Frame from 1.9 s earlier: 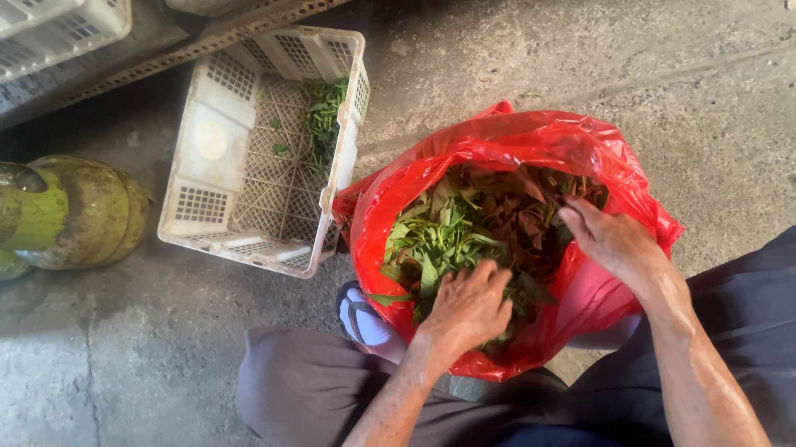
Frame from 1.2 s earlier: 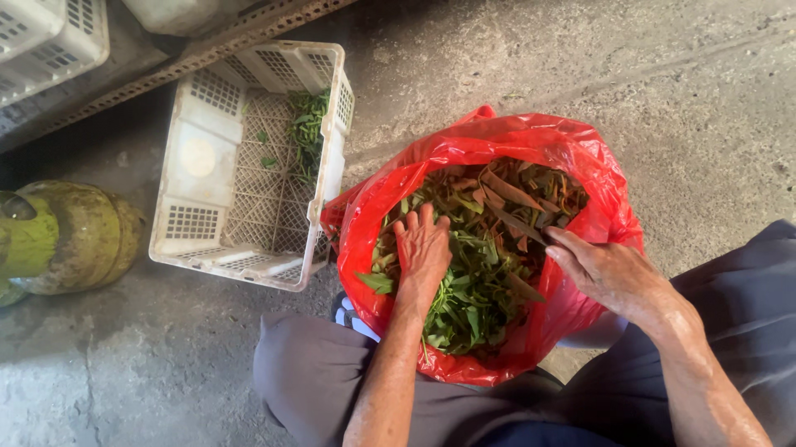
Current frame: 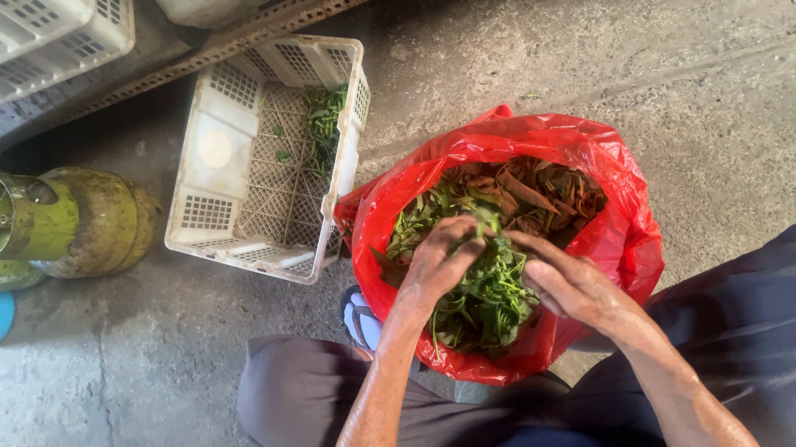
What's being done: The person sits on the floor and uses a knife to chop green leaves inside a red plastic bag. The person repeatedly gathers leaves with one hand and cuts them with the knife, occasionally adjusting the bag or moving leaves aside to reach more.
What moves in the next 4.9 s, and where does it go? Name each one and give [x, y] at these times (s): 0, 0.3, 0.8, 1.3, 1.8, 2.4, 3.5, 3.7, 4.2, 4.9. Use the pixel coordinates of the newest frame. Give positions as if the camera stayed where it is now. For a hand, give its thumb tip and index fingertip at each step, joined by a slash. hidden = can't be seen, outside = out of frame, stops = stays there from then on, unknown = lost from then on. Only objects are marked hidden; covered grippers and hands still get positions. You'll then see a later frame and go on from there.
dark-bladed knife: [527, 252] [555, 240] [514, 281] [513, 279] [510, 268] [516, 261] [508, 262] [507, 262] stops
green leafy sprig: [484, 225] [458, 234] [498, 238] [484, 236] [487, 242] [492, 238] [490, 238] stops
left hand: [478, 243]/[482, 232] [444, 228]/[453, 227] [483, 236]/[488, 245] [472, 232]/[477, 233] [475, 238]/[480, 246] [487, 237]/[491, 243] [493, 259]/[490, 250] [493, 260]/[491, 246] [486, 279]/[498, 262] [496, 271]/[498, 254]
right hand: [530, 266]/[513, 237] [568, 249]/[541, 217] [525, 298]/[518, 252] [525, 296]/[517, 251] [524, 289]/[515, 245] [525, 275]/[522, 245] [516, 277]/[513, 237] [515, 278]/[511, 238] [512, 276]/[506, 237] [510, 278]/[505, 232]

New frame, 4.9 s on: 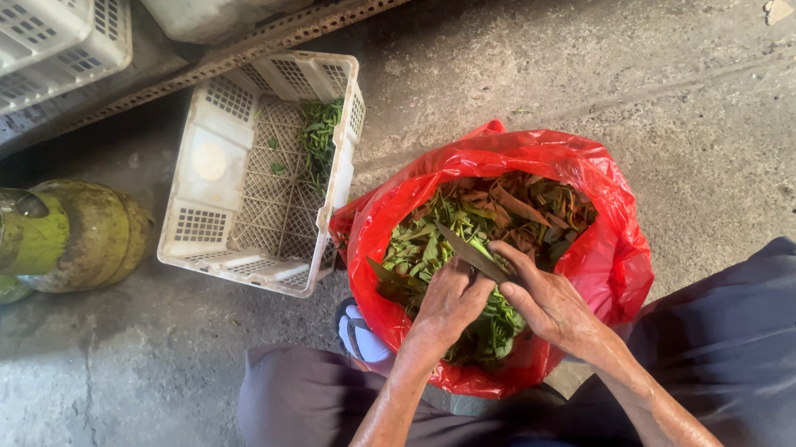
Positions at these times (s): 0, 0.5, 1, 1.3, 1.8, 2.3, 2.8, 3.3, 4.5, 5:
dark-bladed knife: [498, 273] [505, 266] [509, 267] [510, 256] [539, 246] [559, 235] [531, 274] [541, 260] [519, 293] [509, 296]
green leafy sprig: [483, 252] [488, 246] [496, 252] [511, 275] hidden hidden hidden hidden hidden hidden
green stem with long pale leaf: hidden hidden hidden hidden hidden hidden hidden [442, 268] [461, 227] [464, 238]
left hand: [491, 280]/[494, 263] [490, 272]/[490, 257] [493, 284]/[496, 272] [505, 298]/[500, 297] [449, 237]/[484, 246] [450, 238]/[449, 226] [425, 232]/[421, 230] [465, 297]/[461, 291] [460, 242]/[468, 249] [453, 241]/[463, 239]
right hand: [506, 286]/[500, 241] [513, 280]/[504, 244] [511, 277]/[506, 242] [519, 260]/[499, 245] [533, 258]/[524, 225] [564, 247]/[564, 215] [542, 288]/[536, 261] [551, 276]/[550, 250] [534, 309]/[512, 267] [515, 313]/[506, 272]

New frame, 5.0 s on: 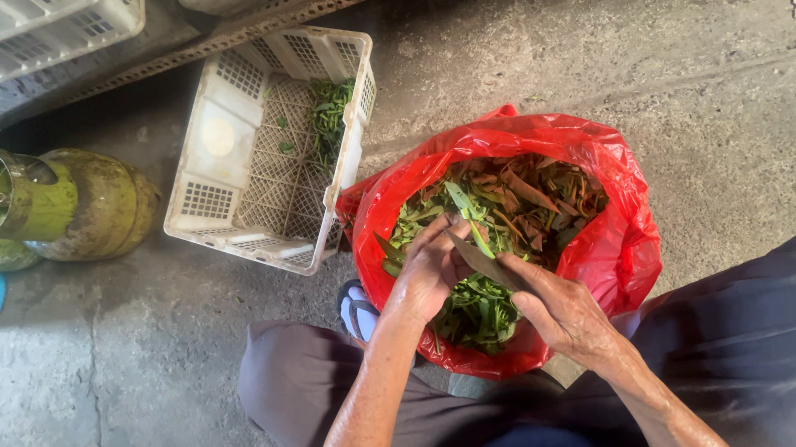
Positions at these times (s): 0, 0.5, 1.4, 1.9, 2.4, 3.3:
dark-bladed knife: [512, 281] [508, 276] [519, 260] [519, 261] [518, 257] [510, 256]
green stem with long pale leaf: [470, 221] [495, 243] [505, 235] [506, 237] [509, 245] [503, 246]
left hand: [459, 223]/[469, 222] [482, 233]/[491, 242] [498, 233]/[499, 233] [500, 235]/[504, 232] [503, 259]/[505, 248] [496, 268]/[495, 264]
right hand: [518, 298]/[511, 256] [517, 292]/[514, 252] [529, 277]/[526, 240] [526, 276]/[525, 235] [521, 265]/[513, 234] [515, 260]/[512, 237]

